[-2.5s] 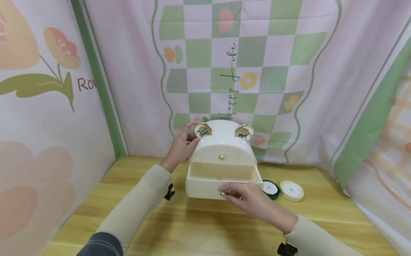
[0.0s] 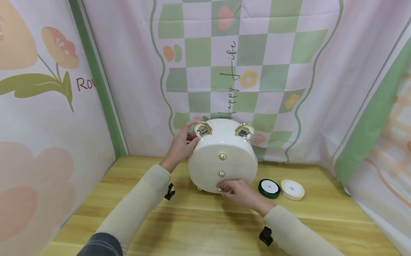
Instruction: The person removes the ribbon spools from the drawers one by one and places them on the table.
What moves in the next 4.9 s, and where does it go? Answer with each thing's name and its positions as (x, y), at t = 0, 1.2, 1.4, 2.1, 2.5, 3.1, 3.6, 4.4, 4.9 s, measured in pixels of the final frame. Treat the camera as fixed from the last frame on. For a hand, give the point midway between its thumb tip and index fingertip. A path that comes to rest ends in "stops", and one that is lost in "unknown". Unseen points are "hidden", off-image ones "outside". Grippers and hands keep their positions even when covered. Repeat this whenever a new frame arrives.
white curved drawer with gold knob: (221, 187) (220, 189) (221, 191) (222, 200) (222, 206) (223, 210) stops
right hand: (228, 190) (226, 195) (227, 199) (227, 212) (228, 222) (228, 229) (229, 229) (228, 207) (231, 208)

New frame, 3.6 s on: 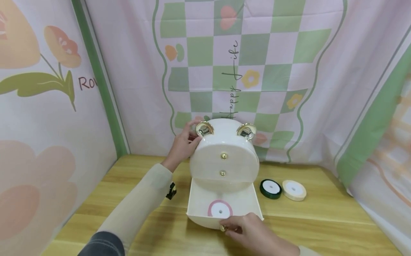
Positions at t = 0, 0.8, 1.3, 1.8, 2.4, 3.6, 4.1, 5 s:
pink ribbon spool: (220, 210) (220, 210) (220, 211) (220, 211) (221, 211) (238, 197) (258, 192) (281, 206)
right hand: (231, 229) (229, 207) (232, 208) (227, 210) (228, 212) (245, 198) (265, 193) (288, 208)

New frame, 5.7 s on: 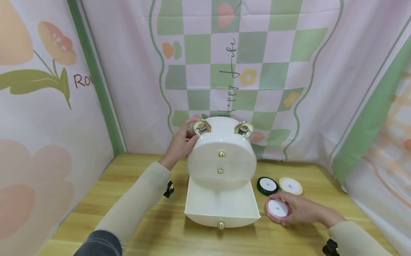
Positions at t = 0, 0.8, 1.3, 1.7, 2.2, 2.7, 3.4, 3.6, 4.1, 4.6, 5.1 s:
white curved drawer with gold knob: (222, 208) (222, 208) (222, 208) (222, 208) (222, 208) (222, 209) (221, 208) (221, 207) (221, 201) (220, 195) (220, 190)
right hand: (283, 210) (283, 202) (273, 201) (258, 208) (242, 221) (233, 230) (228, 230) (227, 226) (227, 216) (226, 205) (226, 197)

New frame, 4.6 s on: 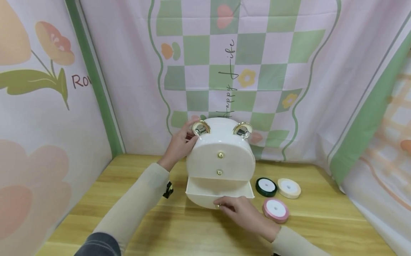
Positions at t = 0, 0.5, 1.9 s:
white curved drawer with gold knob: (219, 196) (218, 191) (219, 186)
right hand: (225, 206) (225, 198) (224, 187)

